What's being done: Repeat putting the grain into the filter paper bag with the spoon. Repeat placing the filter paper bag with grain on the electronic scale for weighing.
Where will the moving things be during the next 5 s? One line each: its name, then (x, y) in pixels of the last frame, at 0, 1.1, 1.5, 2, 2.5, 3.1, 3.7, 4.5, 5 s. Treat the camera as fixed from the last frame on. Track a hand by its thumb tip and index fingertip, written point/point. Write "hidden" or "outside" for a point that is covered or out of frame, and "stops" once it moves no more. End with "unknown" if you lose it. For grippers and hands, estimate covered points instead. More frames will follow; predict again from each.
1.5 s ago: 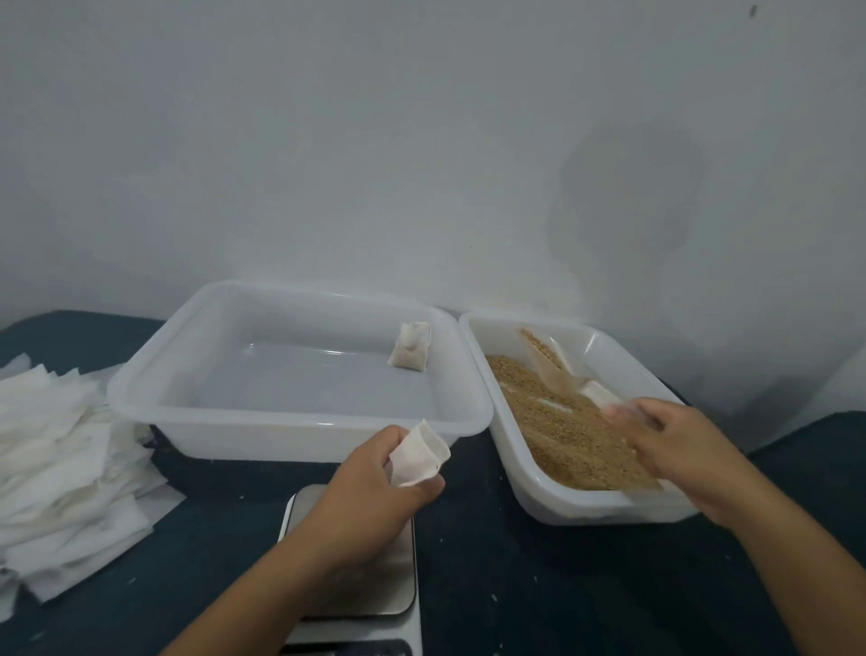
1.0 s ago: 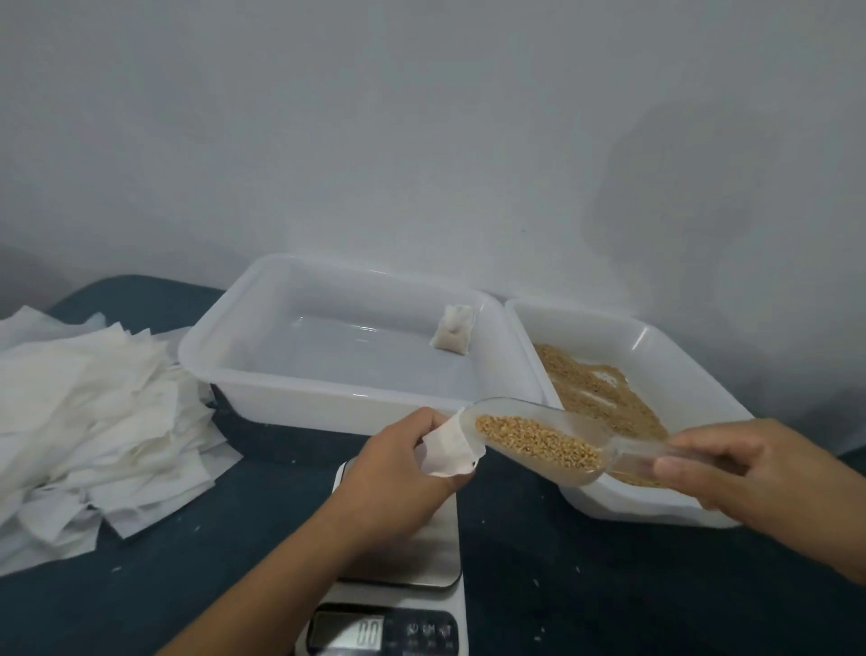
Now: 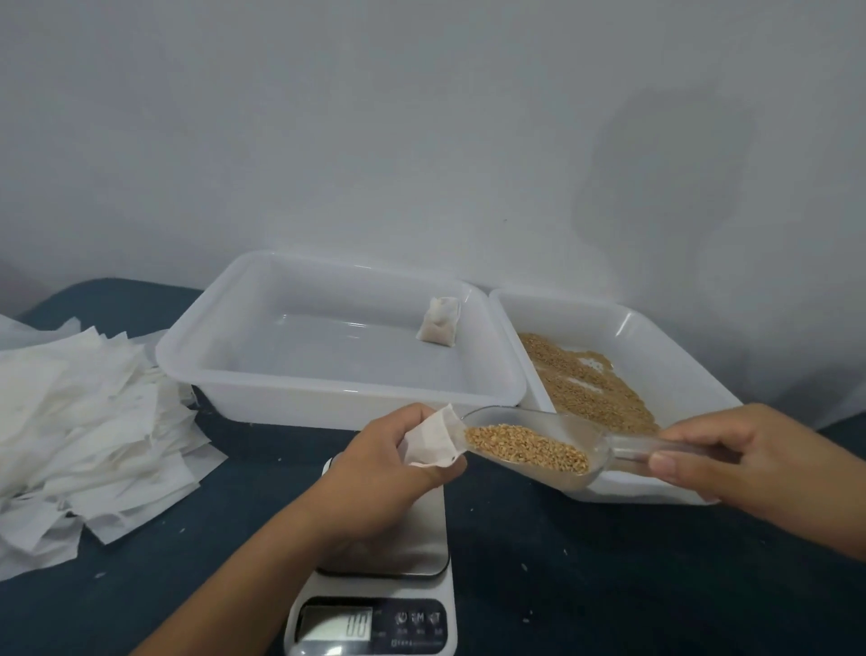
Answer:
clear plastic scoop: (552, 448) (532, 441) (530, 438) (538, 440) (525, 424) (411, 306) (411, 278) (411, 292) (399, 367)
white filter paper bag: (433, 441) (443, 458) (440, 458) (435, 447) (417, 420) (405, 472) (419, 457) (400, 448) (392, 483)
left hand: (464, 457)/(456, 435) (469, 476)/(461, 460) (469, 475)/(459, 458) (465, 464)/(454, 450) (455, 441)/(457, 421) (460, 454)/(471, 452) (439, 436)/(466, 434) (400, 426)/(429, 422) (367, 457)/(371, 451)
right hand: (686, 453)/(635, 465) (636, 405)/(606, 416) (633, 400)/(606, 410) (643, 429)/(628, 440) (651, 462)/(601, 484) (431, 435)/(469, 425) (425, 407)/(469, 406) (431, 429)/(487, 433) (421, 456)/(457, 457)

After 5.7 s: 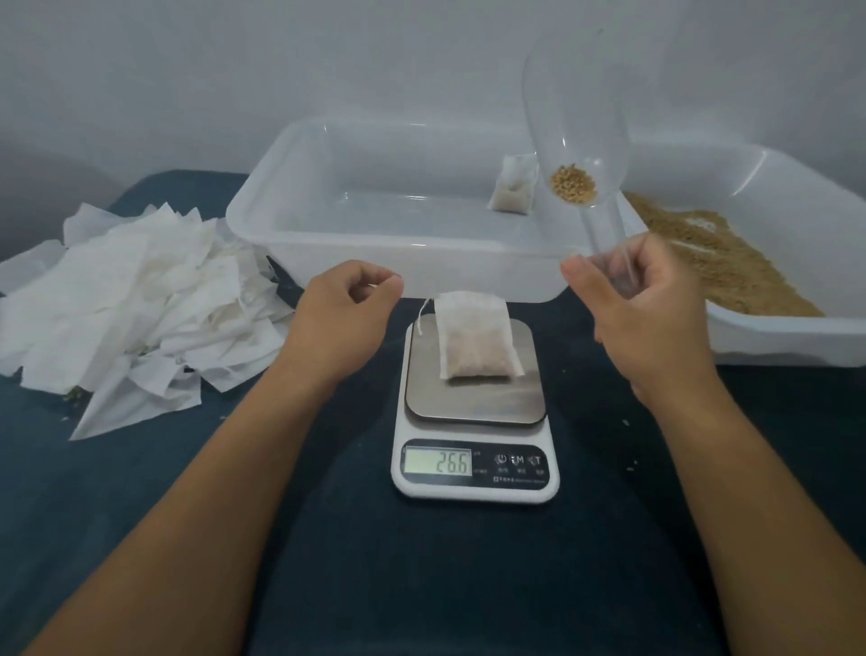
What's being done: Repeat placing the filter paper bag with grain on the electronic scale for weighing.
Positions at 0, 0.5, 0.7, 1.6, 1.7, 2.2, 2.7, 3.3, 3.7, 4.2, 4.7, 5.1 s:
clear plastic scoop: (578, 138) (484, 203) (476, 196) outside outside outside outside (858, 26) (851, 28) (851, 27) (865, 12) outside
white filter paper bag: (476, 337) (476, 337) (479, 335) (526, 243) (563, 212) (702, 153) (699, 172) (701, 174) (692, 181) (695, 184) (690, 194) (694, 198)
left hand: (392, 274)/(394, 284) (428, 293)/(426, 311) (448, 301)/(441, 317) (538, 296)/(512, 248) (564, 259)/(545, 235) (718, 180)/(683, 146) (712, 220)/(713, 167) (719, 217)/(718, 177) (715, 218)/(708, 189) (712, 216)/(713, 196) (706, 224)/(705, 186) (690, 165)/(677, 162)
right hand: (568, 250)/(600, 277) (513, 304)/(558, 318) (507, 302)/(554, 319) (548, 206)/(600, 216) (592, 169)/(628, 179) (747, 161)/(757, 161) (741, 177)/(752, 180) (730, 192)/(738, 192) (724, 193)/(734, 193) (721, 195)/(729, 196) (731, 193)/(741, 189) (716, 144)/(774, 147)

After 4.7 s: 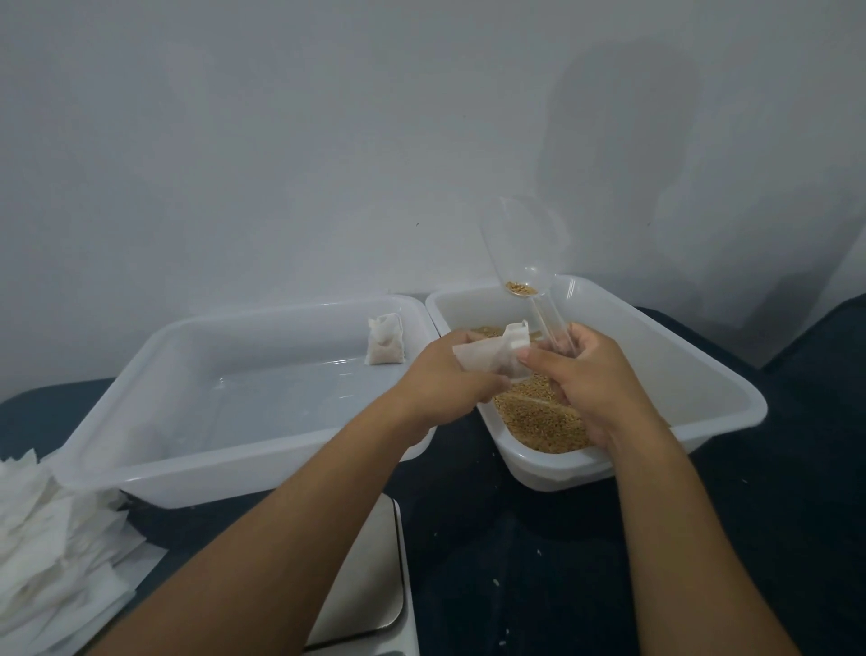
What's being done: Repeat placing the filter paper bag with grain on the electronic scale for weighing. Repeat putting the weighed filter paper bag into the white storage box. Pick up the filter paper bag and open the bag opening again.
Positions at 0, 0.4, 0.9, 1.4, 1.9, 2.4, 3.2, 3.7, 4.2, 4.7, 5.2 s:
clear plastic scoop: (521, 257) (412, 243) (503, 258) (538, 386) (527, 378) (522, 378) (486, 401) stops
white filter paper bag: (492, 354) (478, 374) (396, 345) (371, 322) (394, 337) (379, 344) stops
white filter paper bag: hidden hidden hidden hidden hidden hidden hidden hidden outside outside (162, 465)
left hand: (506, 381)/(498, 349) (463, 352)/(457, 348) (388, 309)/(390, 326) (362, 290)/(359, 294) (382, 321)/(380, 322) (337, 268)/(332, 257) outside outside outside outside (113, 469)/(152, 435)
right hand: (519, 350)/(527, 345) (472, 339)/(512, 335) (517, 325)/(527, 340) (563, 398)/(594, 403) (554, 390)/(577, 374) (552, 360)/(563, 344) (225, 574)/(207, 613) (402, 449)/(382, 461) (396, 446)/(371, 454) (391, 448)/(367, 458) (340, 461)/(320, 458)

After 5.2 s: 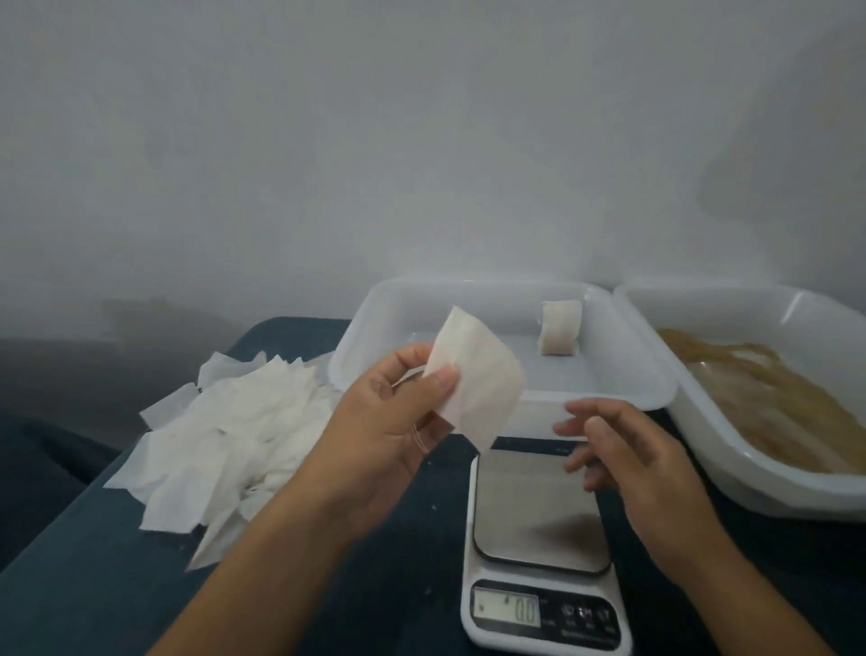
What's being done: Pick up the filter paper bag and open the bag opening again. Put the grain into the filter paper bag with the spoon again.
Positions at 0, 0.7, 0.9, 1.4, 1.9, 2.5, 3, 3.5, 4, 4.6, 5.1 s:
clear plastic scoop: (747, 402) (747, 402) (747, 402) (747, 402) (747, 402) (747, 402) (747, 402) (747, 402) (738, 392) outside (729, 394)
white filter paper bag: (475, 377) (560, 425) (534, 439) (523, 451) (532, 461) (553, 500) (552, 485) (634, 438) (668, 422) (655, 424) (658, 420)
left hand: (449, 371)/(454, 354) (544, 424)/(547, 435) (534, 434)/(519, 444) (526, 447)/(516, 459) (531, 460)/(524, 466) (574, 479)/(588, 455) (577, 529)/(592, 488) (673, 483)/(671, 474) (714, 451)/(692, 415) (692, 449)/(682, 420) (697, 441)/(674, 410)
right hand: (591, 415)/(568, 409) (592, 436)/(570, 426) (590, 435)/(567, 416) (546, 469)/(538, 437) (548, 471)/(545, 462) (587, 459)/(586, 458) (574, 480)/(580, 507) (677, 430)/(646, 453) (764, 430)/(806, 457) outside (736, 392)/(776, 423)

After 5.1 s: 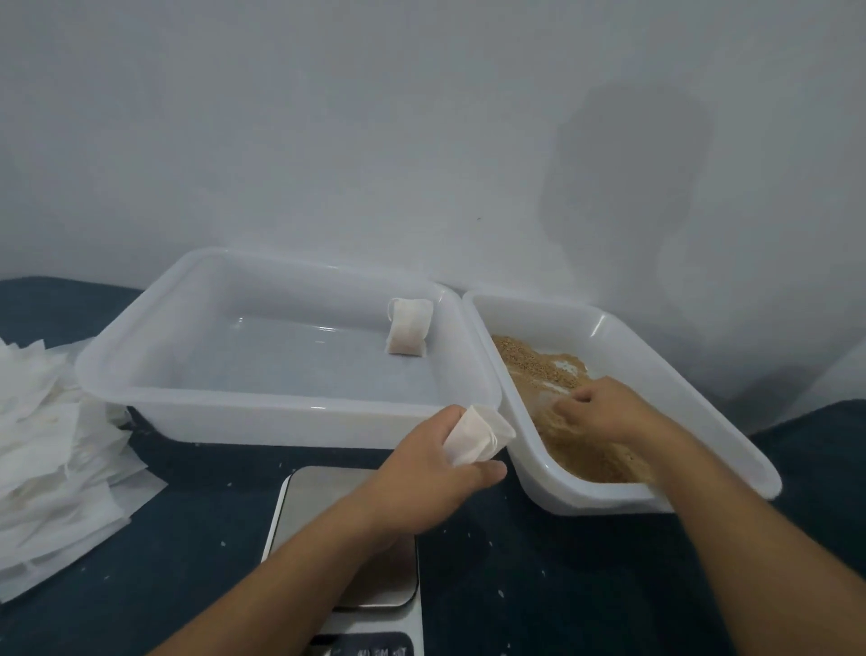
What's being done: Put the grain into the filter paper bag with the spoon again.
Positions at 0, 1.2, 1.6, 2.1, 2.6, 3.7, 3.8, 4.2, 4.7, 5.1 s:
clear plastic scoop: (544, 402) (546, 425) (535, 448) (521, 476) (512, 456) (555, 418) (553, 407) (588, 347) (536, 409) (497, 451)
white filter paper bag: (476, 437) (423, 441) (420, 447) (432, 462) (435, 461) (437, 460) (434, 458) (425, 448) (404, 430) (408, 445)
left hand: (507, 458)/(491, 426) (443, 464)/(427, 451) (445, 466)/(427, 446) (442, 485)/(432, 459) (452, 485)/(436, 466) (472, 489)/(452, 466) (469, 487)/(452, 464) (454, 470)/(443, 448) (421, 450)/(405, 439) (428, 462)/(410, 445)
right hand: (549, 401)/(574, 430) (644, 454)/(613, 454) (673, 460)/(619, 441) (615, 485)/(592, 463) (609, 432)/(567, 410) (568, 413)/(594, 436) (568, 403)/(587, 424) (637, 365)/(638, 388) (630, 416)/(606, 439) (576, 423)/(578, 435)

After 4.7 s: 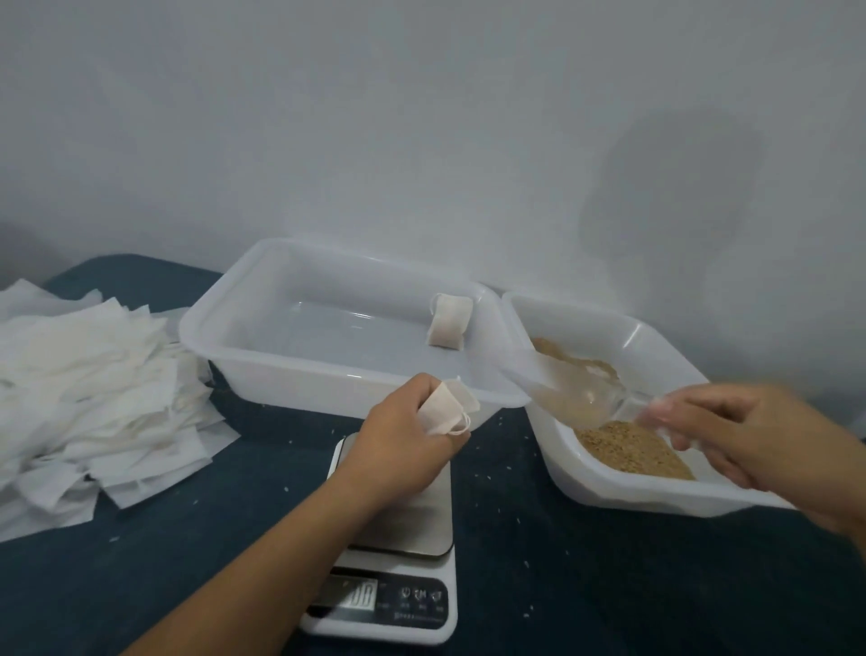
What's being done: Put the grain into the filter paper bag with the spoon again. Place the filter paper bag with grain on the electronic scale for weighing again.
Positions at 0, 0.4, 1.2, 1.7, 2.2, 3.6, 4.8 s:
clear plastic scoop: (574, 392) (539, 421) (566, 397) (456, 303) (433, 307) (497, 323) (537, 319)
white filter paper bag: (448, 408) (450, 422) (443, 402) (425, 464) (420, 466) (397, 470) (397, 470)
left hand: (463, 425)/(451, 413) (469, 436)/(455, 418) (478, 420)/(470, 401) (472, 484)/(496, 460) (402, 439)/(407, 444) (335, 404)/(332, 413) (341, 557)/(307, 538)
right hand: (662, 398)/(638, 423) (614, 392)/(613, 411) (674, 438)/(640, 436) (460, 437)/(467, 413) (430, 442)/(464, 440) (497, 399)/(507, 399) (532, 391)/(534, 397)

